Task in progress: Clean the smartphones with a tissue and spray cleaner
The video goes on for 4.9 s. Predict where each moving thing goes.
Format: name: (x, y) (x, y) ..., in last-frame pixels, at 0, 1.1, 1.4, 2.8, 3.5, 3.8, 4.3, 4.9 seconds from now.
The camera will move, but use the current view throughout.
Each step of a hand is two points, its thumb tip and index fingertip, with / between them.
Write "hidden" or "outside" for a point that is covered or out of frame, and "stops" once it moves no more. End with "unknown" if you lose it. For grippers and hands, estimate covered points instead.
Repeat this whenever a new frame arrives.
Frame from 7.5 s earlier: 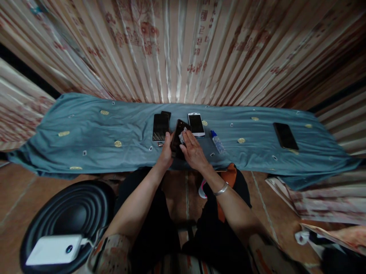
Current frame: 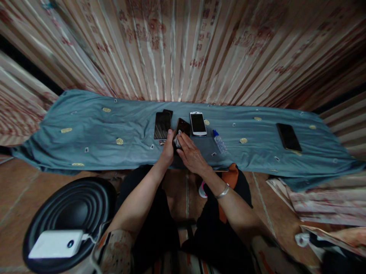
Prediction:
black smartphone with dark green back: (182, 132) (179, 131) (178, 131) (173, 131) (174, 132) (180, 130) (172, 132) (170, 132)
white tissue: (177, 142) (179, 141) (180, 139) (173, 146) (171, 148) (174, 144) (169, 148) (176, 142)
left hand: (171, 128)/(182, 128) (166, 128)/(181, 125) (166, 127)/(181, 125) (158, 125)/(175, 125) (161, 125)/(177, 124) (168, 129)/(180, 127) (158, 125)/(174, 122) (160, 127)/(172, 124)
right hand: (177, 150)/(175, 135) (178, 149)/(177, 134) (179, 147)/(179, 133) (173, 157)/(170, 142) (171, 160)/(167, 144) (174, 155)/(171, 140) (170, 161)/(164, 145) (177, 150)/(177, 135)

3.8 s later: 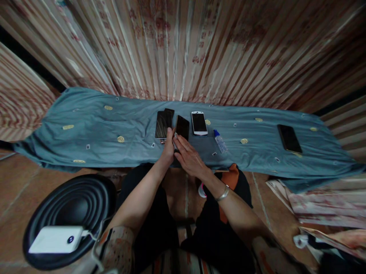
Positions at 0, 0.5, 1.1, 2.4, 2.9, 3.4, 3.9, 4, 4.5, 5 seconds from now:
black smartphone with dark green back: (181, 129) (173, 131) (171, 130) (188, 141) (188, 138) (190, 145) (186, 142) (187, 142) (186, 147) (185, 148)
white tissue: (175, 142) (170, 147) (177, 141) (201, 134) (195, 134) (197, 129) (193, 131) stops
left hand: (169, 128)/(182, 126) (159, 124)/(175, 121) (161, 126)/(173, 123) (188, 140)/(181, 132) (196, 151)/(186, 134) (193, 146)/(193, 144) (187, 140)/(190, 145) stops
right hand: (174, 154)/(172, 138) (170, 159)/(165, 144) (178, 149)/(178, 134) (200, 129)/(197, 129) (197, 130)/(198, 122) (196, 132)/(194, 121) (192, 132)/(191, 124) (191, 132)/(191, 125) (190, 136)/(193, 122) (188, 137)/(192, 122)

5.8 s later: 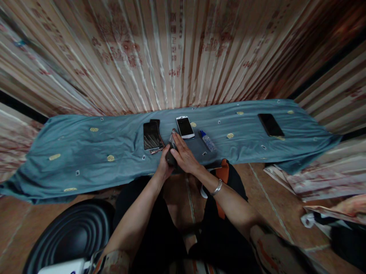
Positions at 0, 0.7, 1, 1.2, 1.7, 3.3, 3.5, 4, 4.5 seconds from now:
black smartphone with dark green back: (171, 152) (169, 147) (167, 146) (168, 146) (167, 145) (166, 141) (166, 141) (170, 146) (165, 143)
white tissue: (173, 139) (176, 139) (173, 141) (175, 141) (172, 144) (164, 150) (164, 152) (172, 146) (168, 149)
left hand: (169, 144)/(175, 144) (163, 141)/(174, 146) (161, 141)/(171, 143) (163, 142)/(172, 144) (161, 142)/(170, 141) (161, 141)/(165, 145) (161, 141)/(167, 142) (167, 143)/(172, 143) (161, 142)/(167, 143)
right hand: (170, 150)/(171, 132) (175, 142)/(177, 133) (172, 147)/(171, 137) (173, 145)/(172, 136) (170, 152)/(169, 140) (167, 166)/(162, 145) (165, 169)/(162, 148) (169, 158)/(168, 140) (168, 161)/(165, 144)

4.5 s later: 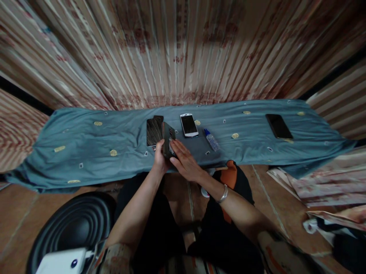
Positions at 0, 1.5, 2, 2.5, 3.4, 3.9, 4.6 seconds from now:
black smartphone with dark green back: (168, 140) (170, 138) (156, 139) (158, 135) (163, 129) (170, 137) (175, 142)
white tissue: (171, 147) (176, 137) (164, 153) (159, 155) (169, 127) (178, 129) (179, 128)
left hand: (164, 139)/(170, 140) (167, 139)/(172, 138) (147, 137)/(158, 135) unknown
right hand: (170, 159)/(168, 141) (175, 145)/(174, 133) (169, 162)/(159, 149) (163, 160)/(154, 150) (168, 128)/(165, 122) (178, 126)/(174, 124) (178, 124)/(173, 122)

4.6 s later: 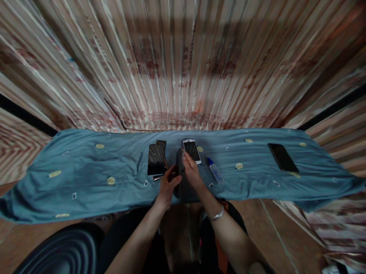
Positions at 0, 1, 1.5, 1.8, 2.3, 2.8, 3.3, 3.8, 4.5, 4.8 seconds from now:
black smartphone with dark green back: (179, 174) (179, 176) (177, 178) (176, 178) (174, 178) (175, 177) (173, 177) (173, 179) stops
white tissue: (184, 158) (189, 164) (188, 164) (188, 166) (187, 169) (187, 168) (186, 171) (189, 161) (194, 176) (194, 176)
right hand: (183, 155)/(178, 150) (187, 156)/(187, 165) (187, 153)/(184, 159) (186, 154)/(182, 159) (185, 155)/(183, 159) (186, 154)/(184, 162) (184, 157)/(186, 168) (186, 161)/(181, 160) (188, 165)/(185, 164) (187, 165)/(184, 164)

